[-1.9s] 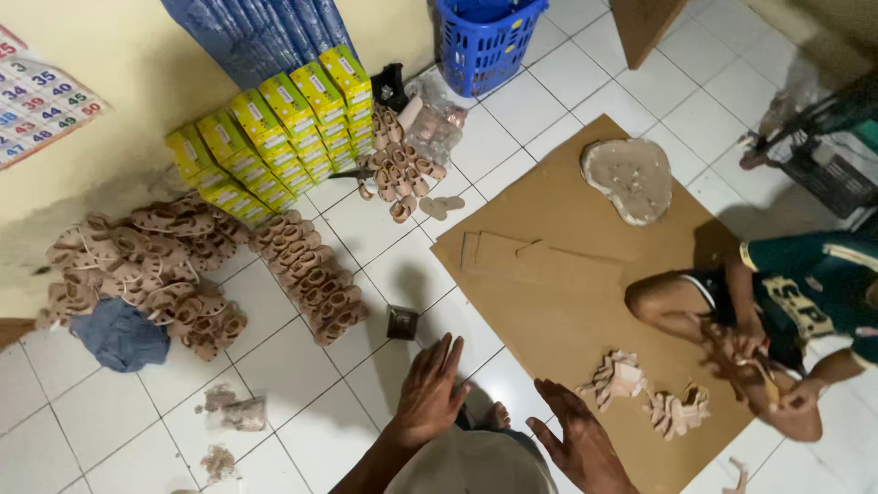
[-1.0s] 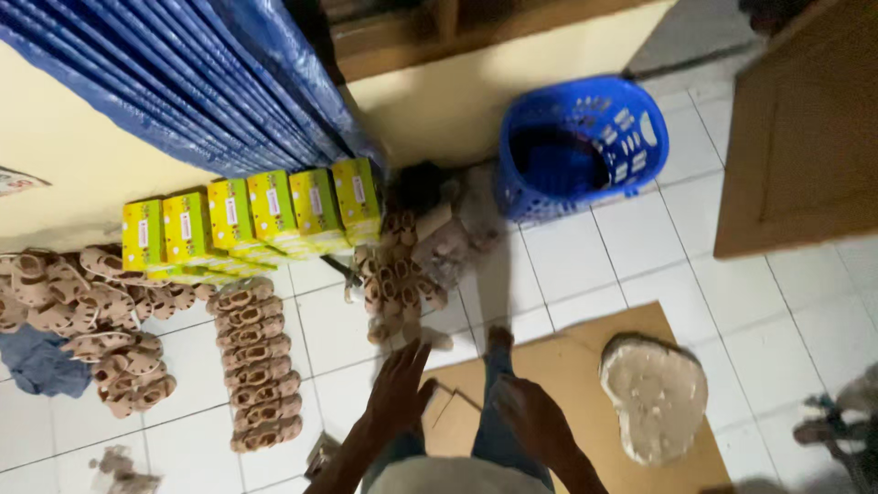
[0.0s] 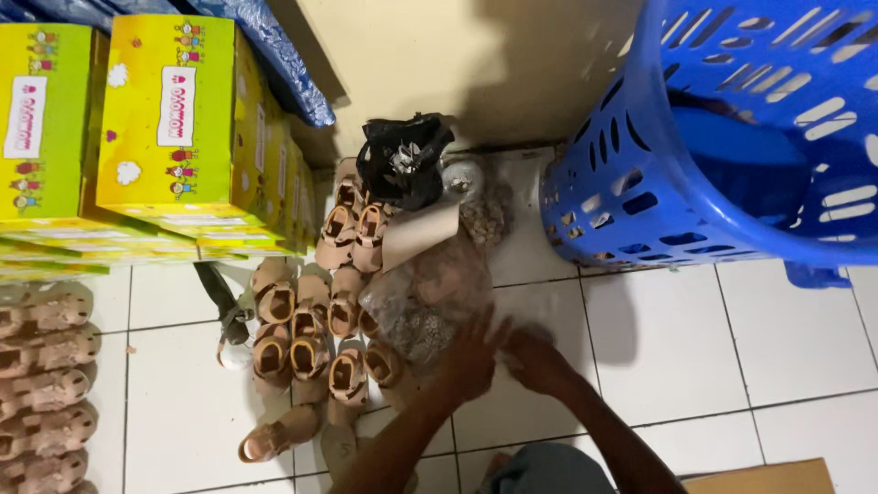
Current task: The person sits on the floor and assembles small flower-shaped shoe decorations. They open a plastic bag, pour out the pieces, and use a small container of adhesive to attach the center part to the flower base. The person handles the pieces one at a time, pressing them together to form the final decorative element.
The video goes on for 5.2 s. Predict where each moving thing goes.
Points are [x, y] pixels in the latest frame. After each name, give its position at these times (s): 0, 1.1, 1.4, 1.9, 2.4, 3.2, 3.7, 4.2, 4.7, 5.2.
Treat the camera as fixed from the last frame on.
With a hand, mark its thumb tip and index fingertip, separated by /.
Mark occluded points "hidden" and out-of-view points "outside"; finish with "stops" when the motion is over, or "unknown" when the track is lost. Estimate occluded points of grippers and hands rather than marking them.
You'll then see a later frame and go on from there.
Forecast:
clear bag of small round center pieces: [486, 214] [499, 266] [493, 301] [403, 291] outside hidden hidden hidden hidden hidden
small clear bag of pink pieces: [528, 343] [530, 364] [530, 364] [530, 364] hidden hidden hidden hidden hidden hidden
left hand: [497, 359]/[511, 305] [470, 273]/[452, 265] [467, 305]/[468, 293] [374, 274]/[390, 260] outside unknown
right hand: [495, 355]/[493, 338] [515, 249]/[514, 244] [517, 284]/[516, 277] [453, 265]/[448, 231] [186, 327]/[191, 306] unknown

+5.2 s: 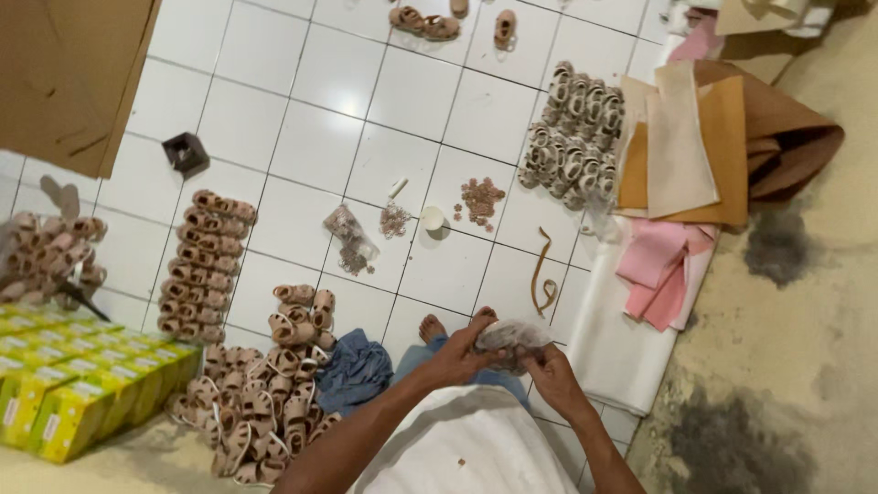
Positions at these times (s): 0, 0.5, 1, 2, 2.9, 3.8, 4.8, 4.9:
clear bag of small round center pieces: [512, 343] [464, 300] [445, 269] [435, 252] [440, 252] [446, 246] [511, 233] [528, 224]
left hand: [505, 356]/[504, 327] [462, 309]/[450, 295] [445, 262]/[437, 259] [421, 250]/[428, 243] [423, 249]/[431, 242] [440, 243]/[434, 232] [396, 269]/[383, 261] [385, 279]/[374, 272]
right hand: [519, 349]/[518, 344] [480, 299]/[475, 298] [441, 257]/[438, 260] [433, 234]/[442, 245] [439, 236]/[445, 246] [453, 241]/[453, 236] [520, 217]/[519, 216] [533, 210]/[535, 212]

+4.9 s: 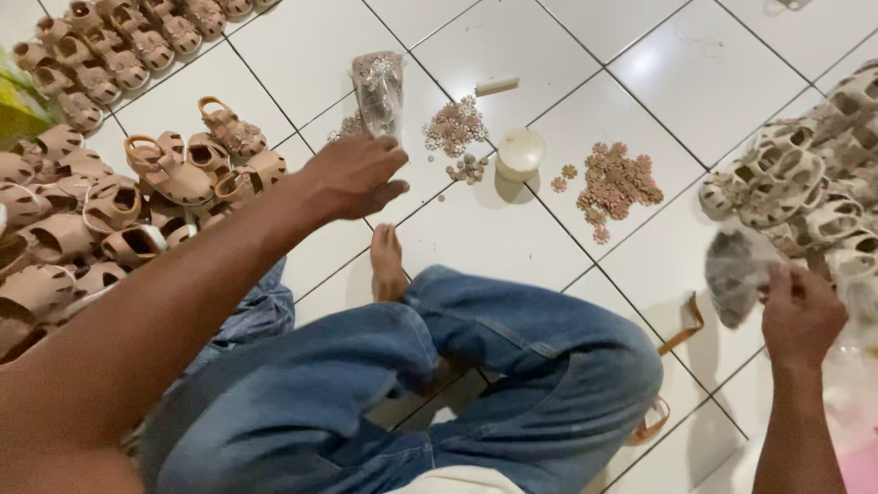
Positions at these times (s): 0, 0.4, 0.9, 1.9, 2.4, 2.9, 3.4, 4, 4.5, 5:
clear bag of small round center pieces: [738, 274] [719, 296] [731, 311] [706, 227] [683, 223] [677, 228] stops
clear bag of flower cutouts: [379, 92] [379, 92] [379, 92] [379, 92] [372, 70] [398, 186] [392, 215] [391, 206] [405, 186] [403, 219]
pile of pink and white flower cutouts: [454, 126] [454, 126] [454, 126] [454, 126] [454, 126] [454, 126] [451, 124] [482, 77] [477, 85] [477, 85]
left hand: [405, 190]/[394, 171] [454, 193]/[441, 155] [505, 218]/[506, 178] [397, 134]/[392, 112] [391, 88]/[383, 77] [381, 152]/[382, 151] [379, 197]/[383, 199] [387, 206]/[384, 210] [407, 205]/[402, 210] [405, 193]/[403, 197]
right hand: [773, 251]/[767, 259] [719, 295]/[716, 308] [760, 325]/[749, 323] [754, 212]/[733, 212] [655, 213]/[665, 215] [438, 208]/[442, 199] [434, 138]/[452, 108] [442, 101]/[456, 79] [415, 217]/[413, 205] [398, 211]/[402, 208]

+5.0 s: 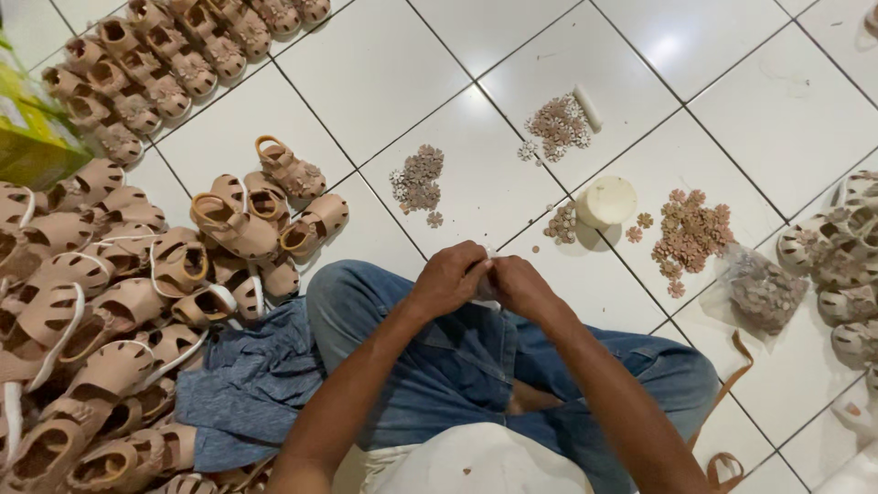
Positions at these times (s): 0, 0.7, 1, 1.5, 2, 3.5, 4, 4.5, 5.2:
clear bag of flower cutouts: [486, 279] [479, 253] [473, 245] [463, 217] [455, 207] [436, 193] [434, 185] [437, 187] [444, 191]
handful of flower cutouts: hidden hidden hidden [530, 216] [493, 253] [484, 248] stops
left hand: [493, 257]/[487, 257] [472, 264]/[475, 234] [468, 247]/[471, 224] [448, 219]/[449, 191] [444, 215]/[436, 184] [430, 217]/[427, 191] [433, 207]/[428, 182] [438, 213]/[428, 179] [441, 219]/[431, 186]
right hand: [477, 267]/[480, 262] [485, 277]/[487, 254] [502, 254]/[503, 252] [536, 230]/[537, 213] [490, 258]/[500, 236] [523, 211]/[535, 192] [530, 258]/[530, 253] [545, 252]/[540, 248] [553, 250]/[555, 244]

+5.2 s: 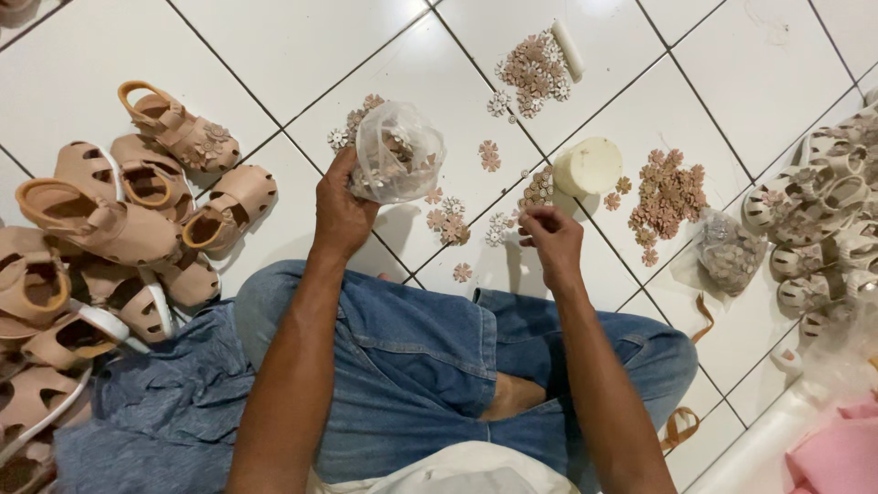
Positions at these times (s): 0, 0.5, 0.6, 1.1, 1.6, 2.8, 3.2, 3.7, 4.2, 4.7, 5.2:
clear bag of flower cutouts: [398, 154] [400, 158] [401, 157] [402, 159] [396, 154] [373, 143] [371, 141] [378, 142] stops
left hand: [394, 187]/[379, 145] [390, 185]/[383, 146] [392, 186]/[383, 146] [391, 186]/[382, 151] [390, 182]/[380, 146] [369, 170]/[357, 141] [374, 169]/[354, 134] [379, 174]/[362, 139] stops
right hand: [520, 216]/[522, 207] [501, 203]/[506, 202] [505, 199]/[510, 196] [484, 234]/[493, 227] [469, 249]/[477, 248] [487, 207]/[484, 202] [443, 240]/[452, 229] [494, 200]/[493, 196] [486, 191]/[492, 177] [478, 249]/[477, 235] [492, 234]/[488, 228]

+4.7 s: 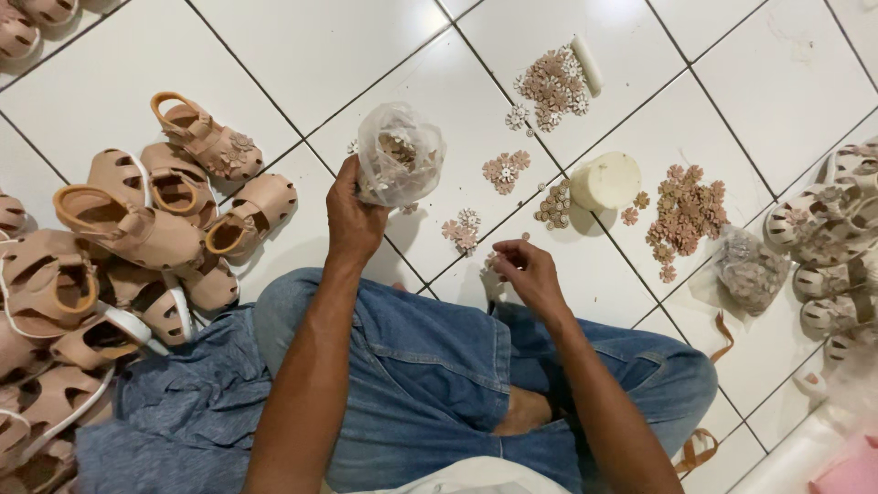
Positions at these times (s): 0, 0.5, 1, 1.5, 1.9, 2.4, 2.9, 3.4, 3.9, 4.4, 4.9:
right hand: [493, 261]/[493, 246] [507, 246]/[504, 240] [462, 252]/[473, 241] [507, 231]/[497, 240] [528, 188]/[514, 197] [504, 238]/[500, 234] [501, 248]/[502, 243] [461, 254]/[481, 253] [513, 257]/[519, 253] [489, 264]/[502, 253] [506, 266]/[507, 259]

